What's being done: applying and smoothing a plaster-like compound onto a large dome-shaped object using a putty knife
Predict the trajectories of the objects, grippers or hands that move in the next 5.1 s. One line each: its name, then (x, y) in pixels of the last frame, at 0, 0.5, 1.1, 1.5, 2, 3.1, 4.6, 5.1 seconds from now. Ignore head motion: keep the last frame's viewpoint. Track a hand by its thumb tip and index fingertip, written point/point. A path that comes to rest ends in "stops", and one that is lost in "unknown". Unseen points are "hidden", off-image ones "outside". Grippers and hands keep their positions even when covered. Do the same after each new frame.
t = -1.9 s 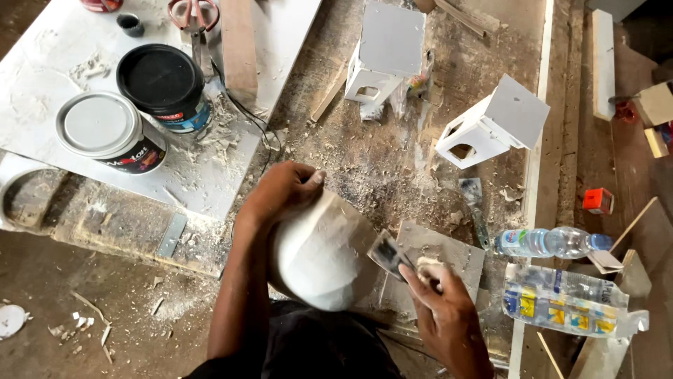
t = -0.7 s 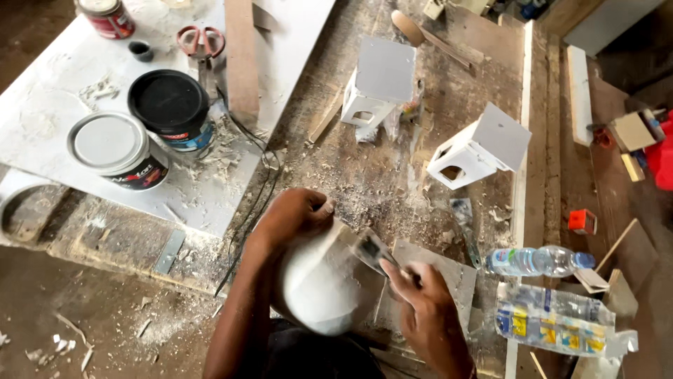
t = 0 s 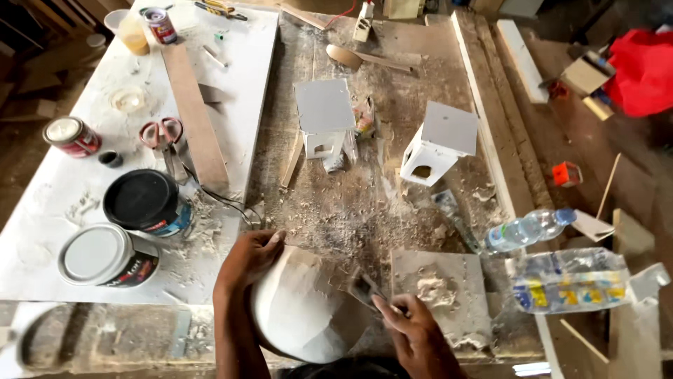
white plaster-coated dome: (309, 303) (312, 305) (311, 306) (281, 298) hidden (305, 297) (330, 303) (331, 297)
putty knife with brown handle: (376, 298) (398, 300) (375, 303) (375, 293) (382, 289) (385, 292) (359, 277) (357, 273)
left hand: (286, 234)/(270, 254) (289, 231)/(278, 254) (288, 232)/(273, 254) (273, 232)/(277, 240) unknown
right hand: (390, 321)/(375, 294) (409, 325)/(396, 293) (389, 324)/(374, 300) (389, 331)/(371, 295) (399, 323)/(383, 290) (400, 314)/(384, 285) (386, 304)/(359, 272) (383, 299)/(352, 272)

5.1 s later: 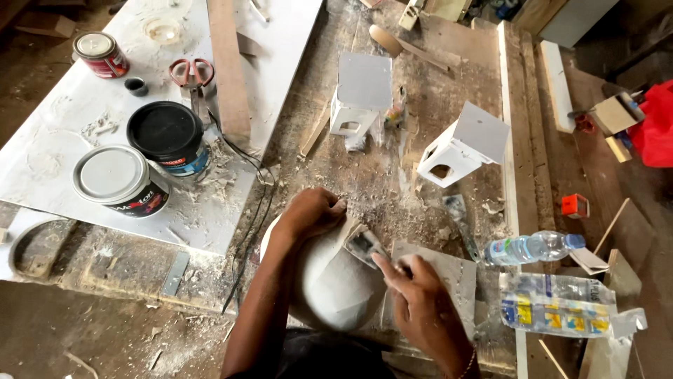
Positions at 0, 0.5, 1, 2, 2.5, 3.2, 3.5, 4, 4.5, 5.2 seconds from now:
white plaster-coated dome: (336, 276) (335, 276) (320, 272) (314, 270) (312, 269) (307, 270) (310, 270) (308, 272) (321, 270) (320, 273)
putty knife with brown handle: (379, 256) (385, 247) (400, 263) (397, 267) (386, 262) (381, 303) (448, 354) (453, 333) (453, 315) (400, 284)
left hand: (337, 208)/(320, 215) (337, 204)/(321, 220) (323, 200)/(313, 220) (315, 197)/(292, 210) (312, 196)/(288, 206) (309, 197)/(301, 212) (311, 197)/(297, 217) (304, 201)/(308, 210) (314, 199)/(293, 210) (315, 200)/(292, 212)
right hand: (398, 286)/(376, 253) (403, 275)/(387, 244) (414, 298)/(401, 261) (406, 297)/(400, 265) (398, 294)/(389, 260) (393, 333)/(386, 298) (454, 353)/(447, 350) (457, 318)/(459, 319) (458, 327)/(454, 321) (405, 312)/(398, 289)

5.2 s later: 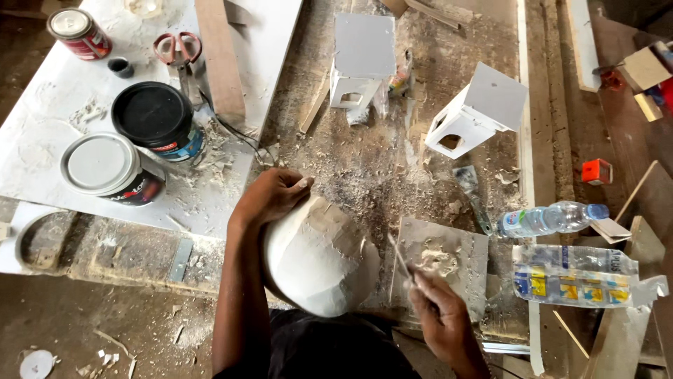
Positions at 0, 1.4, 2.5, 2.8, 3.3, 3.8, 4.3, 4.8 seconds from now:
white plaster-coated dome: (321, 257) (313, 257) (330, 257) (330, 259) (338, 261) (334, 272) (329, 269) (322, 269)
putty knife with brown handle: (405, 265) (391, 280) (400, 275) (390, 305) (405, 237) (391, 232) (408, 248) (397, 260)
left hand: (312, 181)/(288, 195) (303, 184)/(283, 203) (306, 191)/(296, 217) (297, 198)/(297, 226) (346, 315)/(297, 259) (329, 304)/(321, 281) (352, 313)/(310, 281) (359, 322)/(297, 282)
right hand: (410, 294)/(403, 270) (391, 302)/(394, 265) (393, 278)/(395, 247) (395, 330)/(385, 301) (411, 265)/(407, 240) (432, 258)/(388, 226) (436, 270)/(409, 243) (420, 275)/(396, 251)

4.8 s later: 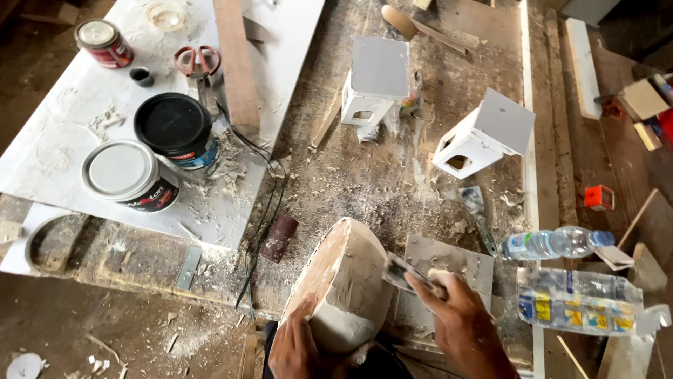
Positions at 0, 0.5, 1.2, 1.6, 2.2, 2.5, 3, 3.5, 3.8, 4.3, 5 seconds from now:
white plaster-coated dome: (339, 286) (344, 282) (338, 276) (342, 279) (344, 268) (347, 261) (353, 266) (352, 261) (351, 268) (354, 274) (355, 275)
putty knife with brown handle: (410, 279) (391, 260) (404, 276) (378, 265) (377, 264) (411, 264) (411, 265) (422, 265) (389, 256) (404, 250) (405, 246)
left hand: (375, 342)/(313, 298) (378, 334)/(317, 294) (370, 331)/(308, 291) (382, 327)/(322, 287) (381, 312)/(321, 269) (368, 311)/(321, 260) (394, 311)/(351, 262) (371, 314)/(332, 256) (367, 317)/(334, 265) (374, 331)/(341, 275) (370, 330)/(338, 273)
right hand: (433, 296)/(411, 270) (425, 279)/(389, 256) (433, 294)/(403, 271) (416, 284)/(377, 264) (415, 288)/(378, 264) (443, 292)/(412, 260) (445, 289)/(399, 257) (456, 298)/(423, 261) (414, 285)/(391, 255) (434, 290)/(404, 242) (431, 284)/(404, 243)

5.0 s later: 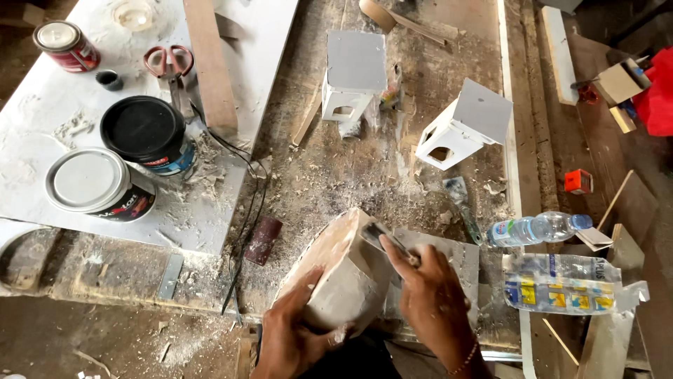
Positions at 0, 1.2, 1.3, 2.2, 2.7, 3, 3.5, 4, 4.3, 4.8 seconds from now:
white plaster-coated dome: (336, 274) (330, 290) (326, 289) (313, 295) (315, 316) (306, 315) (324, 286) (316, 278) (329, 285) (323, 282)
putty knife with brown handle: (386, 241) (381, 238) (372, 242) (382, 226) (366, 264) (396, 256) (385, 235) (390, 244) (373, 228) (373, 228)
left hand: (353, 328)/(319, 272) (320, 348)/(303, 282) (318, 348)/(298, 280) (288, 354)/(284, 289) (267, 349)/(290, 285) (250, 339)/(272, 288) (308, 340)/(297, 276) (303, 327)/(287, 270) (316, 340)/(304, 280) (311, 333)/(294, 273)
right hand: (414, 277)/(385, 238) (406, 268)/(381, 234) (400, 273)/(371, 241) (411, 250)/(385, 223) (397, 250)/(355, 263) (437, 252)/(394, 255) (406, 264)/(387, 230) (415, 269)/(388, 240) (403, 255)/(373, 226) (402, 252)/(373, 226)

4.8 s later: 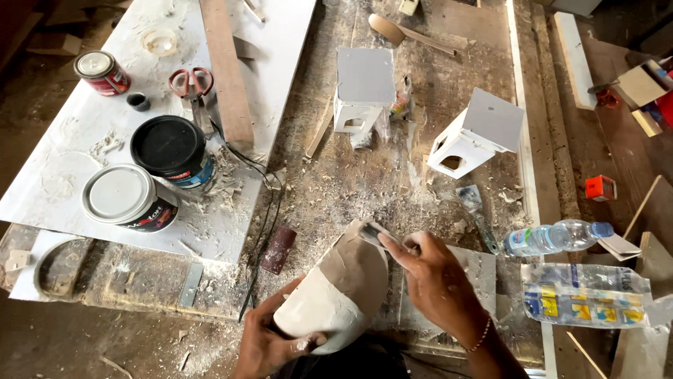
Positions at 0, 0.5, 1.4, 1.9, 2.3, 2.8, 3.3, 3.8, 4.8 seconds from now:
white plaster-coated dome: (334, 291) (336, 285) (337, 284) (334, 282) (335, 282) (343, 325) (333, 326) (345, 288) (352, 289)
putty knife with brown handle: (383, 238) (388, 234) (389, 255) (384, 261) (378, 275) (373, 281) (418, 268) (439, 268) (419, 250)
left hand: (323, 341)/(307, 282) (329, 331)/(310, 274) (337, 332)/(314, 275) (331, 327)/(310, 273) (334, 331)/(313, 274) (311, 368)/(328, 305) (299, 374)/(314, 310) (340, 353)/(319, 294) (382, 351)/(351, 301)
right hand: (413, 261)/(382, 235) (422, 263)/(390, 233) (422, 286)/(387, 254) (415, 286)/(378, 262) (408, 301)/(376, 277) (409, 257)/(374, 275) (447, 254)/(414, 262) (451, 285)/(432, 258) (420, 265)/(409, 233)

